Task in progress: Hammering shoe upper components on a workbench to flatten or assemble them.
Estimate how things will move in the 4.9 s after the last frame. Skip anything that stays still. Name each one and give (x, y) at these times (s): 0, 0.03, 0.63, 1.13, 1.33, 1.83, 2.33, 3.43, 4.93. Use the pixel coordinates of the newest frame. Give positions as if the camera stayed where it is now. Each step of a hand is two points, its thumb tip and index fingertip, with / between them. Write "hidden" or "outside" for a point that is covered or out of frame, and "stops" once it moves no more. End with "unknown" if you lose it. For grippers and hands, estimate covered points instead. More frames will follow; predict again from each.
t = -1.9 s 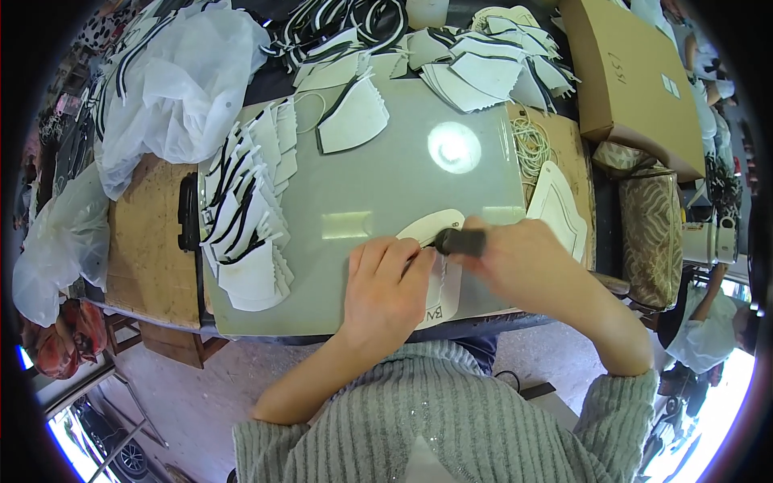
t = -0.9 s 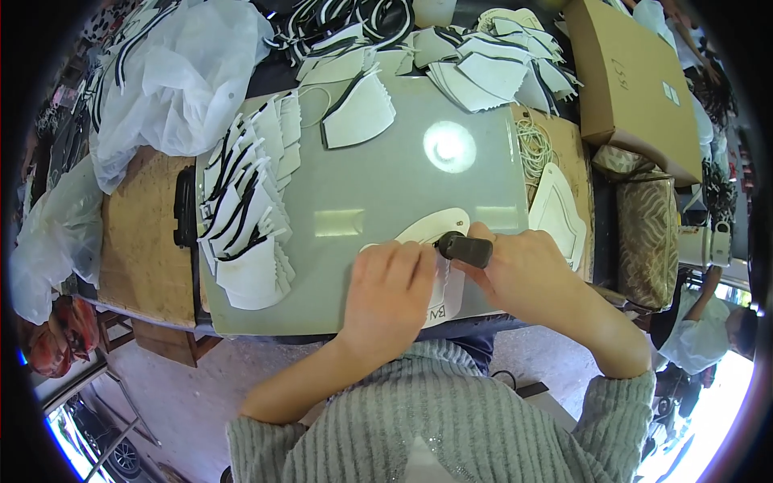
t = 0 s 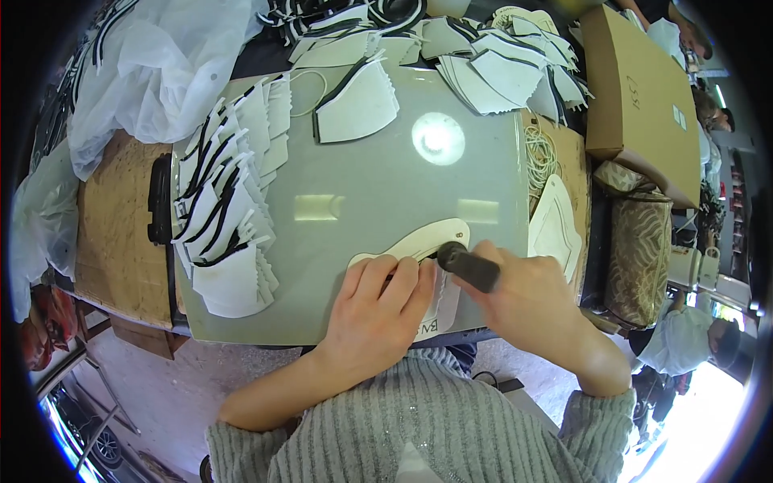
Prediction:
hammer with dark head and wooden handle: (473, 268) (473, 266) (482, 270) (470, 263) (482, 260) (469, 263) (457, 277) (443, 287) (430, 298)
white shoe upper piece with black trim: (435, 290) (435, 291) (434, 290) (424, 292) (426, 290) (422, 294) (424, 299) (418, 305) (406, 313)
left hand: (409, 298)/(428, 268) (409, 297)/(427, 268) (412, 299)/(423, 268) (403, 302)/(408, 269) (403, 307)/(411, 275) (396, 301)/(403, 271) (397, 307)/(404, 277) (383, 305)/(392, 291) (381, 315)/(379, 303)
right hand: (467, 283)/(473, 267) (468, 283)/(473, 268) (460, 281)/(471, 269) (460, 278)/(467, 265) (461, 277)/(464, 261) (452, 279)/(477, 268) (449, 288)/(453, 273) (441, 295)/(454, 279) (433, 294)/(448, 281)

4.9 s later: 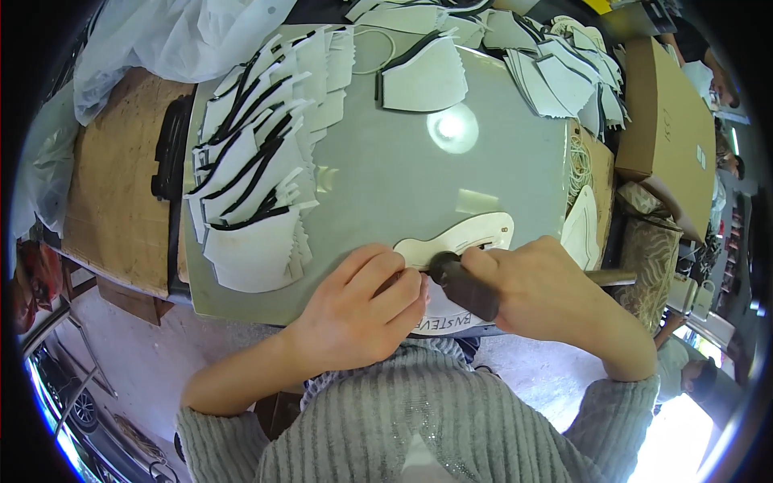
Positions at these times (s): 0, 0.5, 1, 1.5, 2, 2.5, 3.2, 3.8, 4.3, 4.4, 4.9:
hammer with dark head and wooden handle: (467, 287) (465, 294) (442, 295) (453, 279) (509, 272) (493, 261) (523, 257) (524, 260) (513, 264) (510, 263) (493, 265)
white shoe upper piece with black trim: (440, 299) (431, 298) (421, 305) (427, 301) (453, 288) (444, 285) hidden hidden hidden hidden hidden
left hand: (411, 299)/(415, 287) (404, 298)/(411, 280) (412, 298)/(399, 280) (408, 296)/(387, 278) (408, 303)/(408, 273) (397, 294)/(403, 270) (464, 293)/(478, 287) (473, 281)/(479, 277) (472, 282)/(476, 280) (469, 280)/(472, 277) (455, 288)/(470, 283)
right hand: (471, 283)/(488, 271) (466, 290)/(484, 274) (458, 289)/(468, 278) (450, 293)/(464, 273) (501, 274)/(512, 262) (487, 266)/(503, 256) (514, 237)/(507, 263) (527, 238)/(510, 254) (513, 239)/(492, 252) (512, 236)/(489, 248) (491, 241)/(480, 245)

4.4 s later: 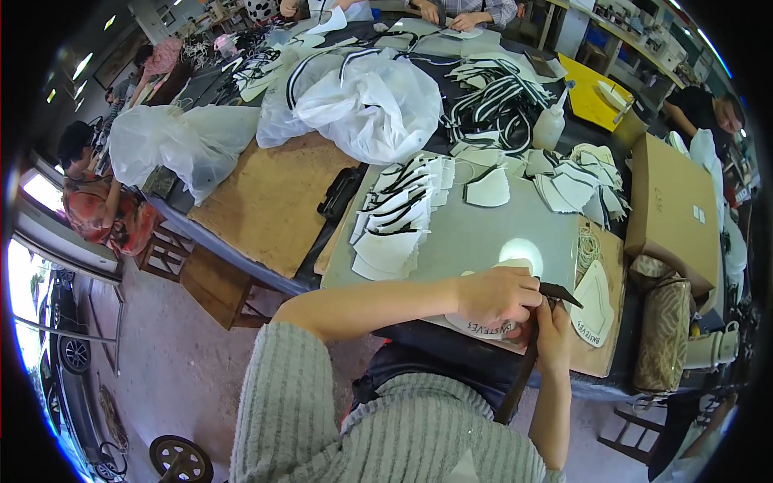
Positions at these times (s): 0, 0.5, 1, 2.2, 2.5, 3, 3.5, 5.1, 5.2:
hammer with dark head and wooden handle: (542, 316) (530, 318) (546, 314) (548, 283) (547, 314) (546, 314) (533, 304) (550, 294) (551, 294)
white shoe upper piece with black trim: (488, 188) (488, 188) (488, 188) (504, 268) (492, 291) stops
left hand: (511, 324)/(514, 319) (501, 325)/(511, 320) (447, 240)/(447, 237) (513, 265)/(511, 250) (491, 300)/(491, 283) (489, 305)/(497, 272) (486, 309)/(486, 275) stops
right hand: (543, 295)/(528, 306) (528, 294)/(522, 305) (539, 292)/(530, 305) (530, 273)/(537, 271) (534, 301)/(532, 304) (532, 307)/(527, 312) (522, 296)/(516, 294) (541, 281)/(532, 284) (542, 282)/(533, 283)

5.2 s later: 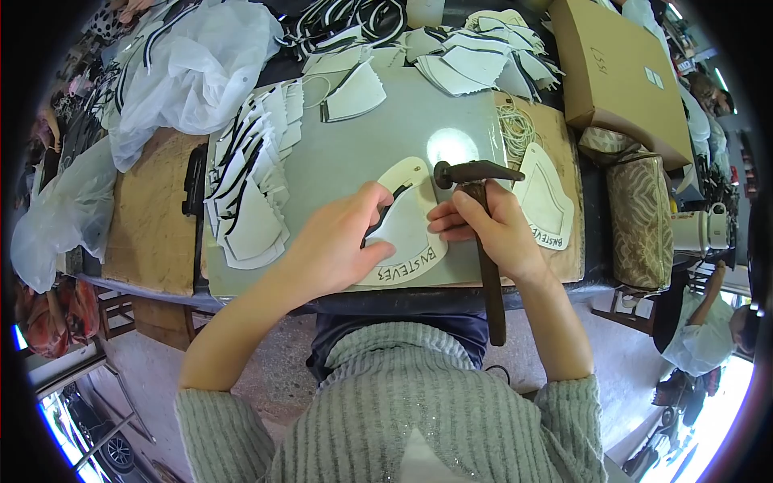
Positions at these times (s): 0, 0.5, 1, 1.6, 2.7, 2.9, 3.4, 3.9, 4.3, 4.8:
hammer with dark head and wooden handle: (476, 203) (452, 212) (455, 218) (464, 219) (460, 214) (480, 184) (470, 203) (454, 205) (445, 207) (451, 210)
cream template with handwritten label: (403, 229) (392, 229) (396, 231) (400, 227) (417, 230) stops
white shoe upper piece with black trim: (400, 228) (389, 234) (394, 234) (400, 231) (418, 238) (419, 239) (417, 235) (424, 241) stops
left hand: (388, 250)/(384, 201) (376, 274)/(361, 224) (381, 294)/(385, 244) (390, 310)/(409, 269) (409, 228)/(411, 199) (410, 226)/(411, 206) (403, 218)/(404, 198) (412, 235)/(415, 213) (414, 236)/(413, 211) (413, 241)/(410, 216)
right hand: (458, 192)/(448, 193) (431, 210)/(423, 211) (434, 215)/(427, 214) (442, 215)/(432, 211) (455, 222)/(467, 214) (473, 196)/(488, 187) (456, 214)/(477, 203) (455, 217)/(470, 207) (446, 212)/(468, 199) (446, 224)/(466, 207)

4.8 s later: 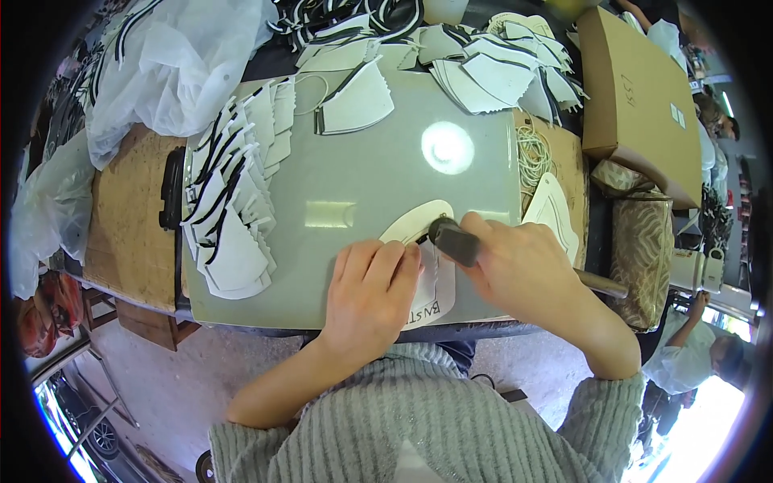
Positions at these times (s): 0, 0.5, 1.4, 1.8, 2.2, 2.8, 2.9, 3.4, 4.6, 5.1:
hammer with dark head and wooden handle: (457, 243) (474, 240) (471, 241) (476, 240) (460, 246) (449, 242) (457, 240) (457, 241) (446, 250) (450, 264)
white shoe upper piece with black trim: (425, 277) (426, 276) (424, 275) (424, 275) (427, 276) (423, 276) (426, 275) (419, 279) (417, 280) (411, 285)
left hand: (413, 273)/(412, 248) (405, 278)/(410, 254) (409, 251)/(406, 243) (400, 277)/(413, 250) (404, 284)/(411, 250) (403, 278)/(411, 247) (403, 280)/(410, 249) (400, 280)/(403, 255) (386, 285)/(397, 265) (382, 286)/(391, 265)
right hand: (450, 258)/(473, 241) (453, 256)/(467, 241) (463, 252)/(484, 246) (464, 256)/(467, 241) (457, 259)/(476, 247) (449, 260)/(468, 247) (450, 255)/(463, 243) (449, 258)/(461, 247) (430, 267)/(457, 264) (431, 275)/(451, 268)

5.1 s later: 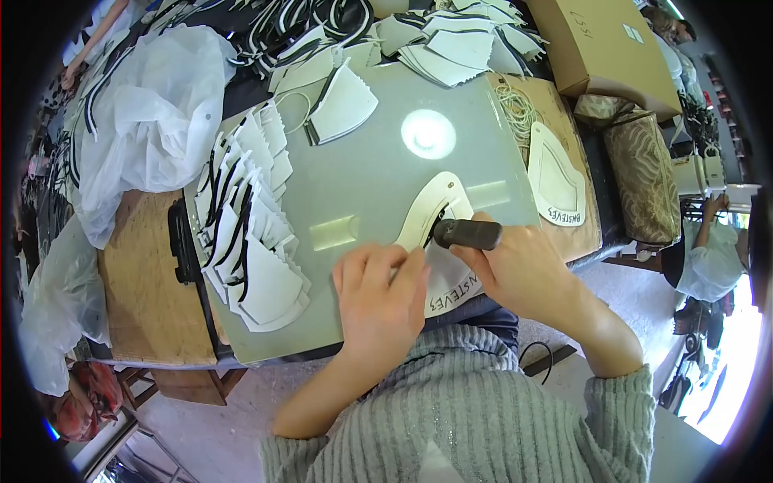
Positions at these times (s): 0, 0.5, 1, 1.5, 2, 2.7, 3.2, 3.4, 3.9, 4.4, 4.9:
hammer with dark head and wooden handle: (472, 234) (497, 245) (487, 293) (492, 283) (511, 252) (496, 263) (484, 267) (491, 258) (481, 269) (469, 269) (484, 255)
cream template with handwritten label: (436, 250) (440, 254) (443, 272) (444, 273) (449, 271) (452, 270) (448, 270) (443, 271) (445, 273) (441, 274) (435, 273)
white shoe upper piece with black trim: (442, 266) (443, 265) (443, 283) (447, 286) (458, 282) (459, 283) (453, 285) (445, 285) (452, 287) (445, 290) (438, 287)
left hand: (416, 276)/(418, 252) (405, 287)/(415, 262) (424, 255)/(419, 253) (420, 294)/(434, 259) (430, 298)/(443, 262) (430, 298)/(444, 261) (428, 294)/(441, 261) (419, 291)/(428, 259) (423, 298)/(432, 264) (419, 301)/(423, 271) (407, 299)/(415, 276)
right hand: (458, 250)/(474, 239) (483, 260)/(494, 251) (495, 289)/(498, 279) (502, 289)/(503, 274) (496, 274)/(499, 257) (488, 276)/(496, 261) (481, 276)/(484, 260) (482, 275)/(483, 261) (481, 279)/(470, 260) (471, 281)/(465, 267) (470, 274)/(473, 256)

